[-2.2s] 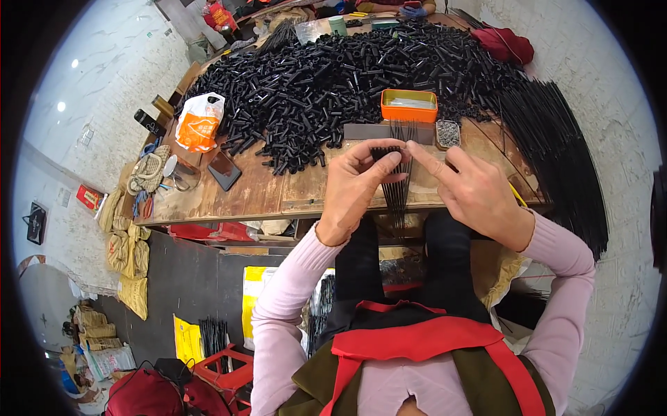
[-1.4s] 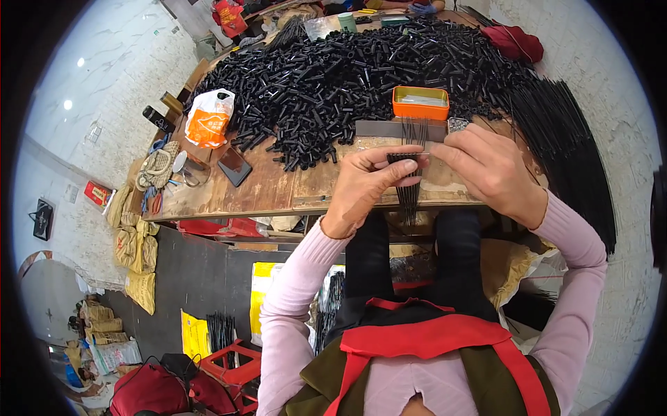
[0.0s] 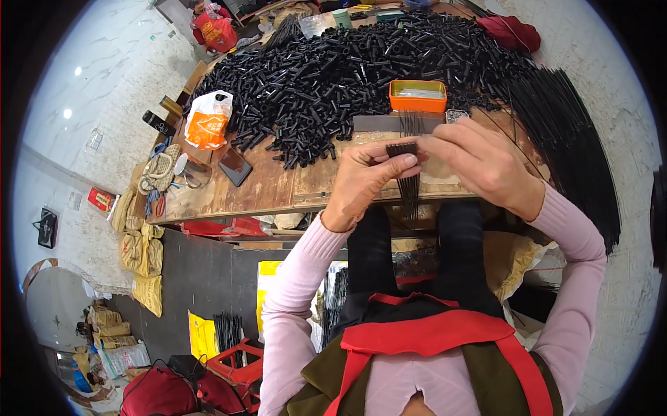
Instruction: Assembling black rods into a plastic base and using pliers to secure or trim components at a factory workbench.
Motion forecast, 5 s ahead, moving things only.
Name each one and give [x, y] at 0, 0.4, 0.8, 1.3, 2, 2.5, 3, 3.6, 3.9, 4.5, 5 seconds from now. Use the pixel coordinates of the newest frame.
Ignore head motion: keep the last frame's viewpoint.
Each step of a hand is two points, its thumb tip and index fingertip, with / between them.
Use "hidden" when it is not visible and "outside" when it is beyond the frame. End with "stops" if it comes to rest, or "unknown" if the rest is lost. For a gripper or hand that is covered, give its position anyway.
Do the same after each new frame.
bundle of black umbrella ribs: [409, 168] [408, 168] [413, 161] [413, 165] [413, 166] [413, 164] [414, 162] [412, 192] [412, 194] [411, 199] [411, 200]
thin metal wire: [406, 144] [401, 160] [425, 201] [412, 220] [412, 222] [419, 216] [418, 214] [408, 284] [398, 285] [394, 299] [395, 300]
left hand: [409, 157]/[416, 138] [409, 209]/[413, 172] [420, 213]/[431, 172] [421, 208]/[431, 174] [420, 208]/[430, 175] [410, 200]/[431, 173] [406, 205]/[431, 172] [401, 202]/[430, 180] stops
right hand: [453, 152]/[436, 135] [457, 137]/[454, 132] [425, 92]/[424, 90] [427, 103]/[424, 99] [438, 123]/[424, 113] [421, 115]/[419, 109] [419, 95]/[419, 92] [425, 106]/[420, 102] [433, 120]/[424, 114] stops

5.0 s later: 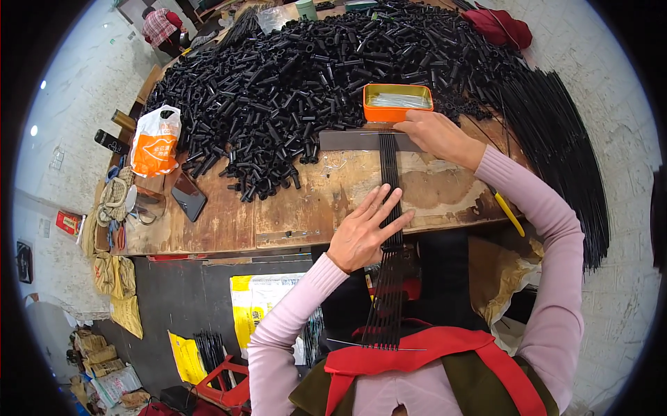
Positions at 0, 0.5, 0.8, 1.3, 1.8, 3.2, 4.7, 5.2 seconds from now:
bundle of black umbrella ribs: [392, 232] [392, 233] [395, 231] [408, 203] [439, 209] [398, 240] [395, 239] [397, 298]
short black plastic cap: hidden hidden hidden hidden hidden hidden [284, 127] [302, 187]
right hand: [413, 134]/[401, 126] [417, 126]/[413, 121] [411, 128]/[402, 120] [408, 244]/[395, 239] outside [394, 245]/[385, 240] [391, 247]/[383, 246] [392, 270]/[379, 264]

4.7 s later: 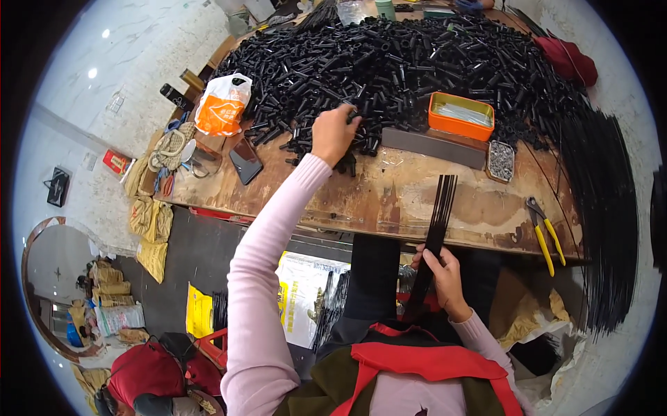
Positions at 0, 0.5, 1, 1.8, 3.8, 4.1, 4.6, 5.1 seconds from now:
bundle of black umbrella ribs: [434, 244] [420, 301] [401, 358] [397, 363] stops
short black plastic cap: [352, 114] [358, 173] [365, 251] [364, 261] [381, 265] [383, 268] [383, 272] [381, 274]
black plastic runner tube: hidden [501, 300] [345, 254] [350, 279] [357, 284] [359, 285] [358, 289] [357, 296]
left hand: [364, 123]/[358, 118] [501, 317]/[517, 292] [355, 241]/[367, 238] [361, 265]/[371, 261] [373, 271]/[381, 258] [374, 274]/[382, 256] [374, 278]/[382, 263] [379, 289]/[383, 267]
right hand: [428, 251]/[421, 248] [423, 272]/[412, 263] [392, 307]/[392, 302] [390, 312]/[389, 306] [394, 312]/[395, 306] [394, 312]/[396, 307] [391, 313]/[393, 309] [393, 310]/[394, 303]

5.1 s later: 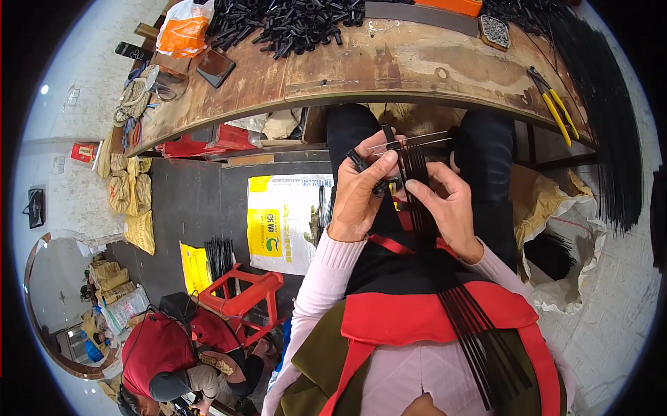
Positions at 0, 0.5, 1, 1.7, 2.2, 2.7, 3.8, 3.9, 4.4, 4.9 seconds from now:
thin metal wire: [407, 139] [404, 140] [407, 137] [407, 144] [403, 150] [396, 150] [402, 141] [403, 141] [406, 139] [409, 136]
black plastic runner tube: [365, 171] [370, 173] [374, 174] [375, 185] [365, 102] [349, 96] [383, 109] [384, 107] [388, 113] [381, 120]
left hand: [391, 154]/[389, 133] [387, 152]/[393, 131] [389, 149]/[410, 142] [385, 159]/[411, 150] [397, 90]/[412, 76] [376, 85]/[397, 76] [390, 125]/[381, 108] [389, 126]/[382, 107] [390, 129]/[388, 110] [393, 155]/[360, 106]
right hand: [411, 181]/[409, 176] [412, 179]/[401, 173] [415, 175]/[403, 164] [412, 185]/[401, 178] [412, 190]/[400, 163] [406, 189]/[394, 162] [410, 181]/[398, 154] stops

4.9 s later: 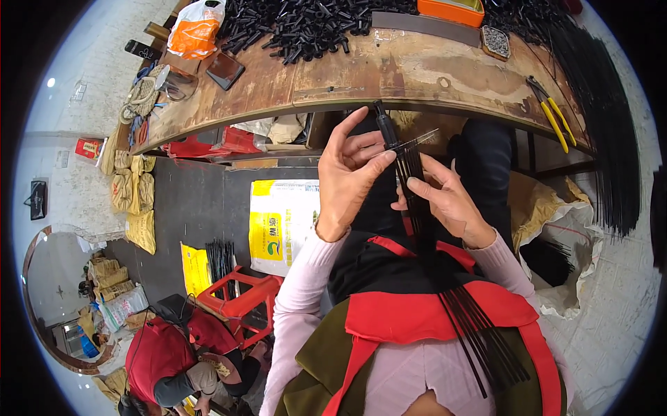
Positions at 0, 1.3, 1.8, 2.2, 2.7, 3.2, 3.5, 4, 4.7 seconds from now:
bundle of black umbrella ribs: [428, 255] [386, 171] [384, 163] [379, 164] [383, 159] [382, 166] [399, 142] [387, 151] [384, 148]
thin metal wire: [415, 145] [407, 131] [399, 122] [394, 122] [404, 121] hidden hidden hidden hidden
thin metal wire: [412, 141] [404, 127] [397, 119] [393, 118] [401, 116] hidden hidden hidden hidden
black plastic runner tube: [386, 126] [372, 106] [366, 103] [364, 106] [371, 101] [370, 105] [399, 74] [392, 84] [384, 85]
left hand: [396, 158]/[366, 112] [381, 139]/[380, 114] [372, 129]/[383, 113] [370, 133]/[378, 113] [380, 136]/[383, 108] [384, 137]/[390, 114] [384, 117]/[392, 106] [410, 134]/[401, 123] [412, 126]/[405, 115]
right hand: [413, 181]/[398, 159] [400, 162]/[397, 154] [400, 155]/[392, 147] [398, 153]/[390, 146] [400, 156]/[395, 148] [405, 156]/[399, 147] [415, 140]/[413, 130] [409, 148]/[409, 136] [402, 143]/[408, 135]

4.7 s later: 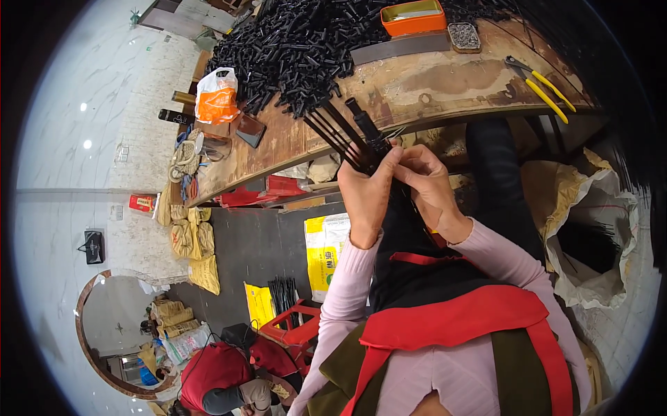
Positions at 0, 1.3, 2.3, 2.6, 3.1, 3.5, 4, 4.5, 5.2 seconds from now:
bundle of black umbrella ribs: [379, 177] [385, 186] [413, 187] [401, 169] [403, 193] [409, 204] [398, 190] [393, 186] [403, 186]
black plastic runner tube: [364, 123] [367, 135] [414, 151] [400, 141] [399, 156] [414, 174] [394, 158] [386, 152] [399, 155]
yellow-handled pliers: [540, 86] [540, 86] [536, 81] [524, 135] [463, 191] [479, 231] [467, 200] [456, 174] [477, 199]
left hand: [396, 152]/[389, 143] [394, 167]/[397, 162] [435, 185]/[441, 167] [427, 166]/[430, 163] [423, 192]/[434, 163] [434, 208]/[445, 177] [426, 200]/[437, 170] [416, 188]/[424, 157] [425, 190]/[425, 183]
right hand: [395, 168]/[399, 159] [400, 177]/[381, 172] [541, 94]/[548, 81] [514, 126]/[502, 130] [477, 188]/[447, 154] [475, 252]/[470, 226] [480, 222]/[481, 191] [472, 196]/[481, 163] [472, 187]/[511, 220]

